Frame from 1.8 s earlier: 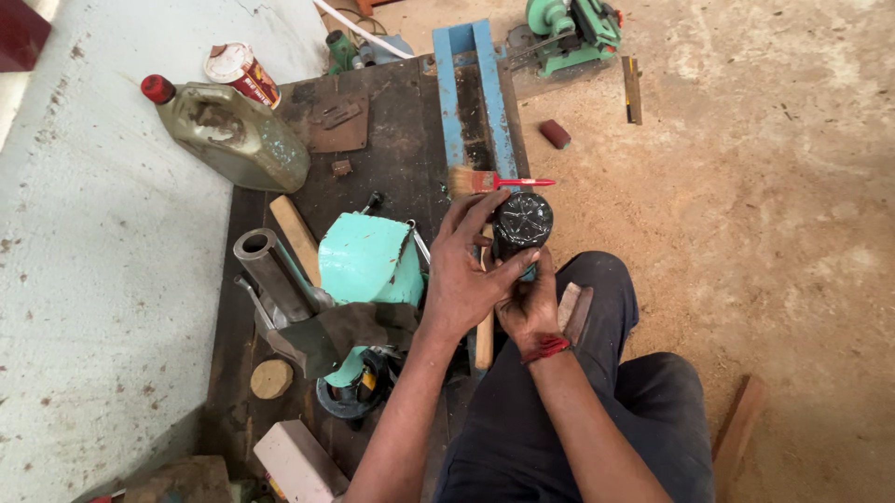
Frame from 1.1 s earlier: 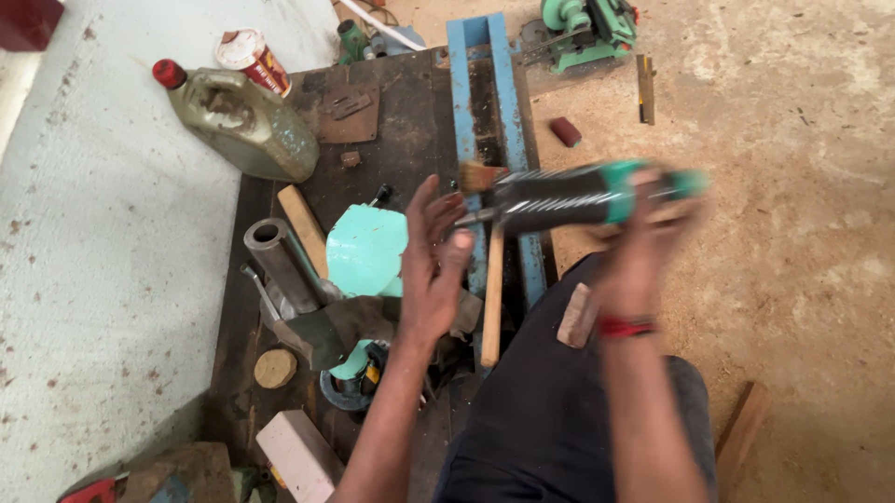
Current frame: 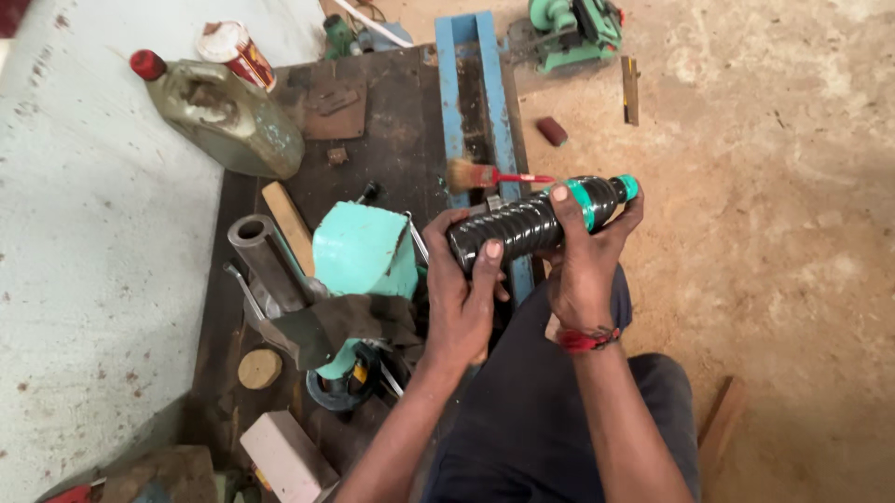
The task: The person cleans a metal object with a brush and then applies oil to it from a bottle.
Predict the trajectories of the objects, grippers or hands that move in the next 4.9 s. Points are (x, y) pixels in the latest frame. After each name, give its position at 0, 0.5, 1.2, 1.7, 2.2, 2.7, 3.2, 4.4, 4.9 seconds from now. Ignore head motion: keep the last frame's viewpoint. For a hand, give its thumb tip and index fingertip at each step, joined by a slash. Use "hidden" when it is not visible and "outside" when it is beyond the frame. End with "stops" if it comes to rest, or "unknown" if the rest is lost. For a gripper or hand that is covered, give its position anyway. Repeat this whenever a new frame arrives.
dark oil bottle with green cap: (541, 219) (588, 223) (613, 189) (609, 192) (618, 185) (614, 189) (622, 203) (603, 201) (617, 202)
left hand: (489, 241)/(467, 213) (449, 233)/(428, 199) (424, 238)/(388, 211) (429, 241)/(395, 213) (424, 237)/(391, 212) (420, 241)/(391, 219) (421, 240)/(393, 218) (424, 238)/(398, 216) (425, 235)/(399, 213)
right hand: (565, 199)/(628, 184) (635, 174)/(696, 163) (646, 149)/(724, 128) (624, 162)/(694, 138) (646, 152)/(704, 138) (640, 158)/(701, 147) (648, 178)/(697, 163) (625, 172)/(685, 153) (647, 177)/(692, 171)

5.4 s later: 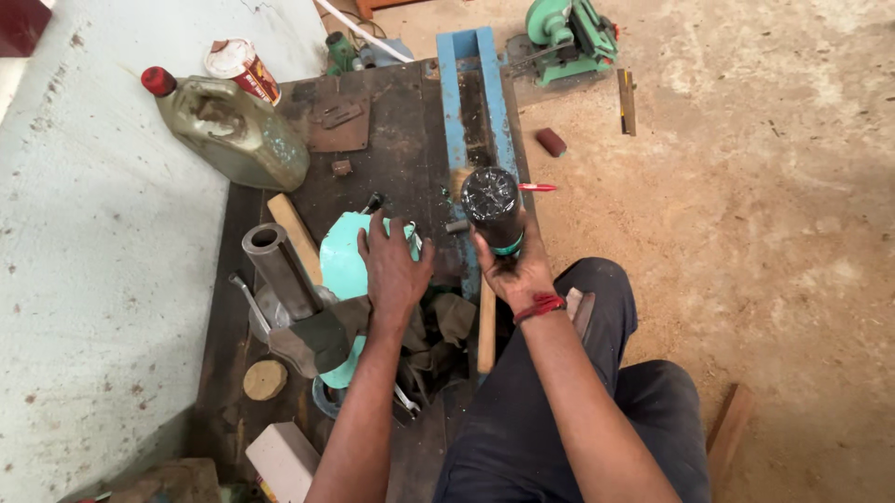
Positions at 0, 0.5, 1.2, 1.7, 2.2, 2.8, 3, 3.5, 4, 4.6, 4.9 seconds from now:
dark oil bottle with green cap: (495, 210) (503, 208) (554, 188) (551, 197) (537, 177) (453, 206) (431, 203) (352, 176) (325, 160) (308, 148) (296, 151)
left hand: (429, 243)/(400, 221) (428, 246)/(400, 222) (430, 246)/(403, 223) (426, 244)/(402, 223) (431, 237)/(407, 218) (471, 278)/(436, 225) (464, 266)/(429, 220) (372, 290)/(318, 267) (305, 276)/(262, 256) (298, 283)/(263, 266) (298, 284)/(263, 266)
right hand: (523, 206)/(491, 208) (529, 204)/(492, 211) (550, 174)/(619, 134) (569, 202)/(527, 204) (521, 172)/(590, 118) (426, 206)/(489, 99) (393, 230)/(444, 111) (366, 212)/(328, 132) (372, 182)/(284, 132) (356, 141)/(260, 135) (344, 139)/(248, 136)

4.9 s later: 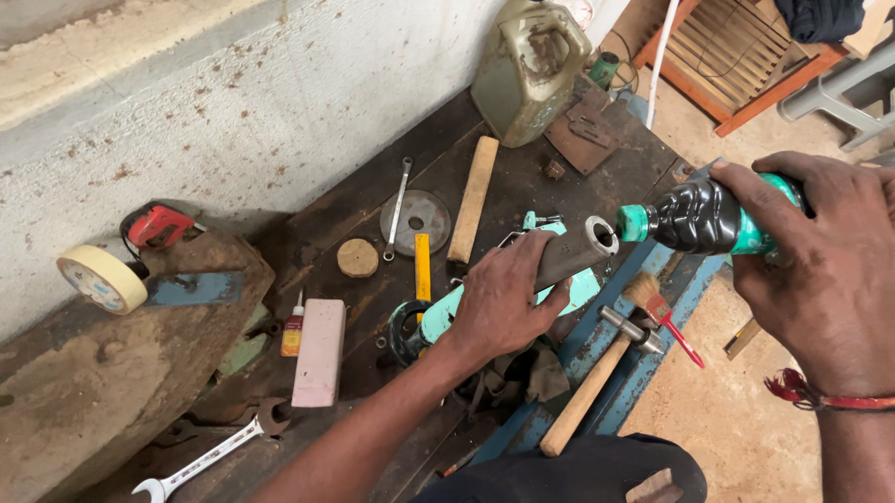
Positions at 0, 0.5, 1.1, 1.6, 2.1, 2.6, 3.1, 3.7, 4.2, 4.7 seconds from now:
dark oil bottle with green cap: (720, 217) (724, 209) (723, 220) (718, 209) (716, 217) (727, 229) (740, 244) stops
left hand: (566, 283)/(555, 238) (567, 285)/(555, 241) (563, 282)/(552, 239) (564, 286)/(552, 243) (564, 285)/(552, 245) (565, 287)/(554, 246) (565, 293)/(556, 245) (546, 279)/(553, 246) stops
right hand: (763, 251)/(718, 171) (759, 241)/(722, 170) (764, 255)/(723, 178) (758, 241)/(716, 174) (760, 248)/(711, 179) (763, 258)/(722, 188) (756, 275)/(738, 205) stops

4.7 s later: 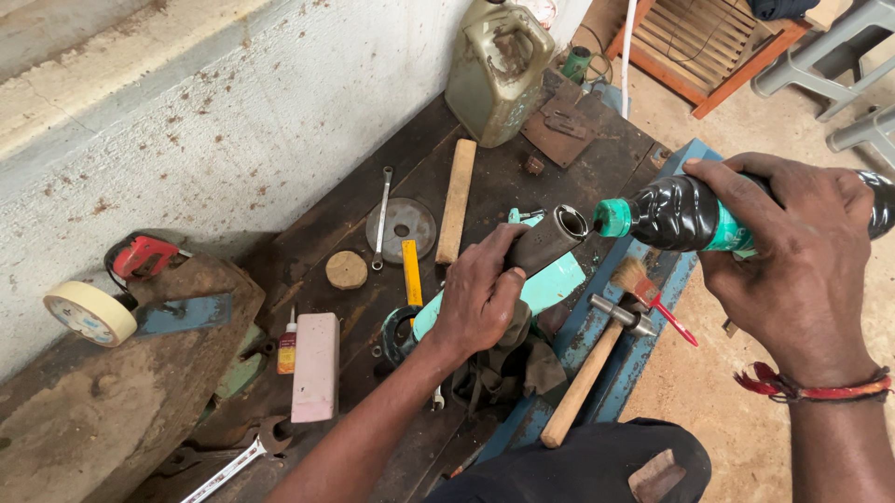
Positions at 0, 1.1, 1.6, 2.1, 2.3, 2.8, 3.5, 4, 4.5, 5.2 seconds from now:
dark oil bottle with green cap: (702, 215) (712, 264) (698, 366) (668, 395) (661, 401) (661, 405) (659, 403) (661, 400) (657, 353) (644, 237)
dark olive rag: (510, 335) (513, 317) (500, 366) stops
left hand: (517, 269)/(527, 235) (517, 246)/(525, 212) (497, 405)/(511, 392) (560, 375)/(537, 287) (565, 365)/(534, 276) (518, 372)/(523, 285) (487, 358)/(532, 291) (523, 365)/(547, 291) (535, 341)/(539, 272) (503, 352)/(531, 281)
right hand: (725, 247)/(695, 178) (644, 273)/(705, 231) (639, 355)/(690, 335) (613, 384)/(654, 368) (607, 389)/(647, 375) (607, 391)/(646, 377) (605, 392)/(645, 375) (603, 391)/(643, 376) (606, 347)/(649, 327) (610, 236)/(650, 230)

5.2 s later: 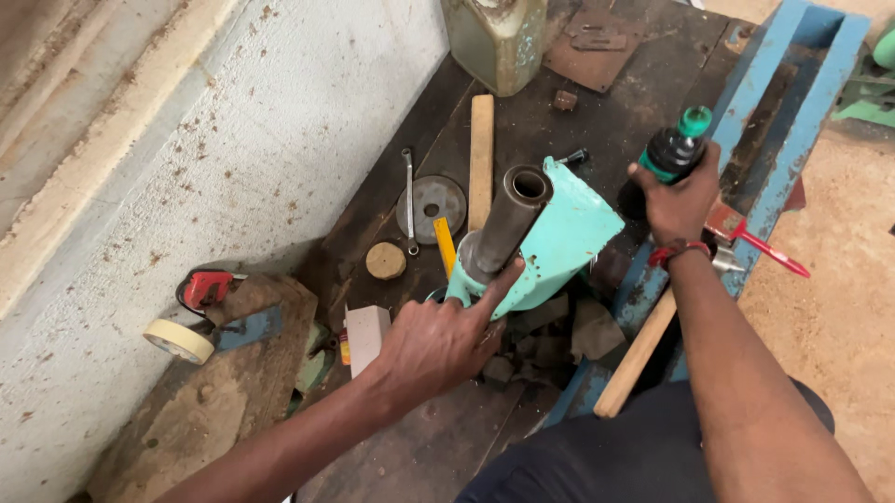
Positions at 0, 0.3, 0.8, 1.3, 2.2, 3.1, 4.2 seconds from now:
dark oil bottle with green cap: (667, 158) (653, 165) stops
left hand: (500, 333)/(510, 255) (499, 328)/(508, 252) (499, 337)/(513, 269) (475, 333)/(496, 278) (434, 262)/(465, 231) (485, 350)/(495, 285) (575, 317)/(558, 313)
right hand: (633, 167)/(682, 144) (626, 175)/(670, 149) (641, 195)/(693, 167) (636, 235)/(673, 209) (540, 329)/(511, 263) (557, 313)/(544, 248) (603, 336)/(584, 275)

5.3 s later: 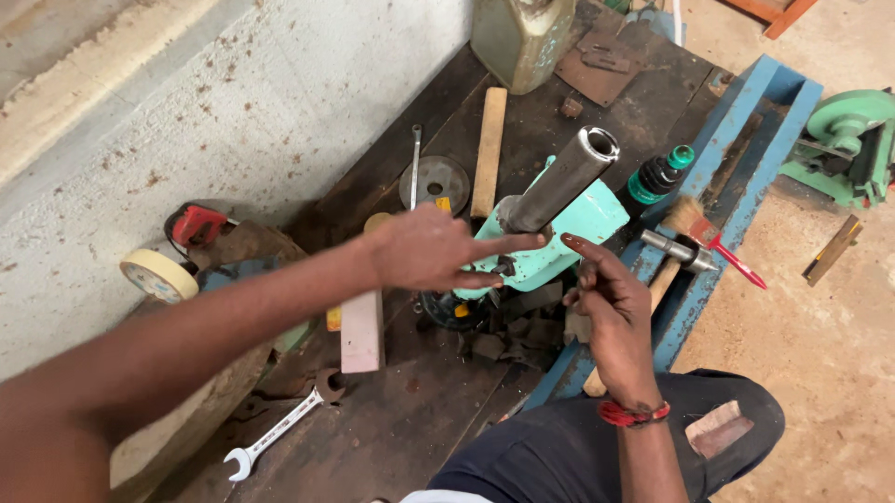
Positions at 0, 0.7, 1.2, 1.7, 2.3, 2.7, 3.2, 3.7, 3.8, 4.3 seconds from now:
left hand: (500, 285)/(542, 226) (471, 215)/(507, 199) (468, 205)/(499, 208) (512, 142)/(523, 201) (521, 180)/(536, 211) (501, 196)/(526, 206) (487, 139)/(509, 194) (506, 195)/(517, 188) (502, 201)/(513, 184) (489, 203)/(514, 192)
right hand: (585, 296)/(569, 241) (513, 290)/(499, 209) (516, 302)/(514, 222) (571, 298)/(551, 234) (560, 287)/(555, 227) (539, 302)/(536, 230) (485, 273)/(507, 203) (558, 274)/(546, 209) (554, 273)/(537, 209) (552, 264)/(576, 181)

